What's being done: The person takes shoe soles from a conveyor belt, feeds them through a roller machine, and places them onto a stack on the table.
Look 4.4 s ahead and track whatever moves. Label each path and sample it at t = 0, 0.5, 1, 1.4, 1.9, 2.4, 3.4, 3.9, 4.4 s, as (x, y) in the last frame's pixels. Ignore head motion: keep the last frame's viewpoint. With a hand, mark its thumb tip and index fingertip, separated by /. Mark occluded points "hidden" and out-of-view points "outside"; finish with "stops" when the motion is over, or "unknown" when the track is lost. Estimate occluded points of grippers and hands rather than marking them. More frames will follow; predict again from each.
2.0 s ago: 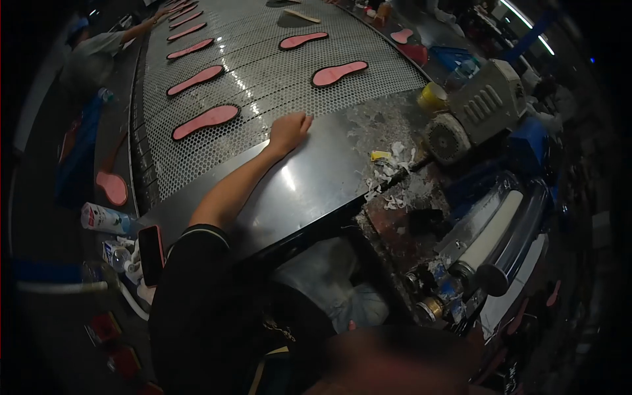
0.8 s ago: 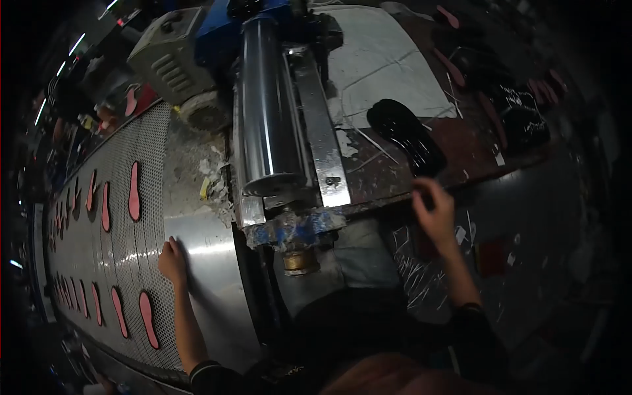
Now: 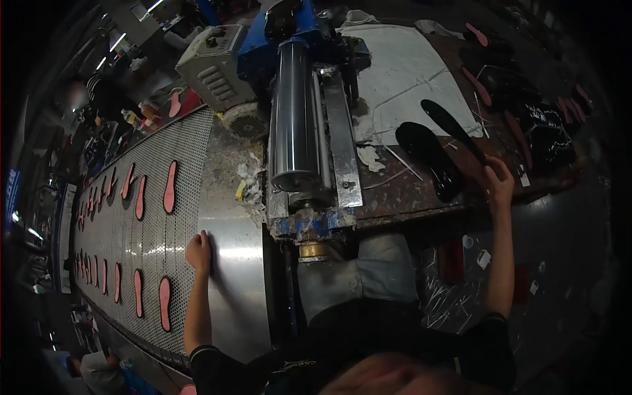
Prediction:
black and pink shoe sole: (454, 130) (349, 115) (242, 145) (226, 238) (183, 306) (189, 308) (167, 322) (140, 338) (140, 338)
black and pink shoe sole: (281, 20) (281, 20) (281, 20) (281, 20) (281, 20) (281, 20) (273, 9) (268, 10) (381, 25)
left hand: (200, 229)/(202, 241) (261, 166)/(256, 109) (230, 179)/(222, 122) (231, 248)/(243, 229) (183, 309)/(190, 300) (173, 300)/(172, 299) (199, 248)/(186, 232) (252, 234)/(244, 225) (255, 244)/(252, 241)
right hand: (484, 166)/(485, 157) (412, 123)/(404, 95) (315, 16)/(327, 7) (310, 12)/(315, 13) (315, 12)/(321, 9) (266, 5)/outside (268, 24)/(286, 4) (277, 14)/outside (451, 18)/(438, 16)

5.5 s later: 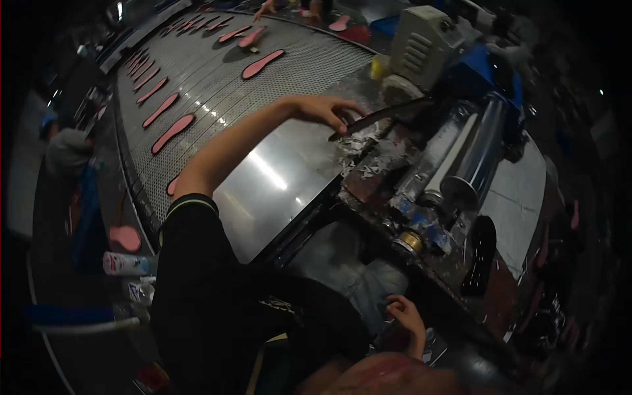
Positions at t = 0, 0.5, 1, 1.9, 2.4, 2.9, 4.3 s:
black and pink shoe sole: (383, 116) (289, 131) (282, 76) stops
left hand: (341, 131)/(364, 119) (252, 127)/(277, 128) (264, 119)/(263, 127) (288, 132)/(276, 139) stops
right hand: (389, 309)/(387, 300) (375, 319)/(372, 311) (367, 295)/(367, 314) (372, 290)/(367, 310) (373, 291)/(370, 314) (373, 291)/(369, 314) (487, 282)/(495, 279)

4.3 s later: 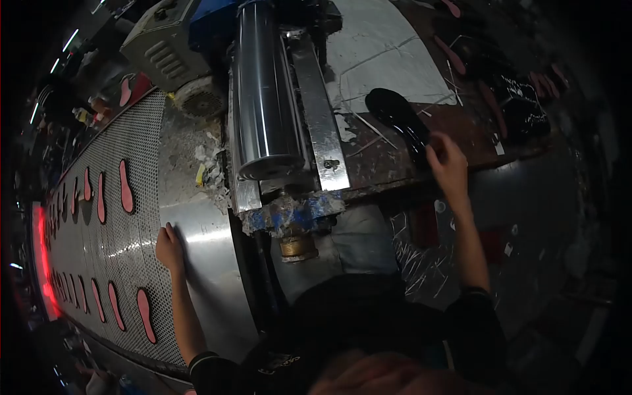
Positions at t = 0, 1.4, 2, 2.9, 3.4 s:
black and pink shoe sole: (402, 122) (252, 116) (226, 228) (173, 315) (170, 315)
left hand: (168, 225)/(169, 236) (218, 165)/(204, 96) (204, 265)/(197, 248) (172, 331)/(175, 326) (174, 320)/(177, 316)
right hand: (429, 148)/(434, 136) outside outside outside outside

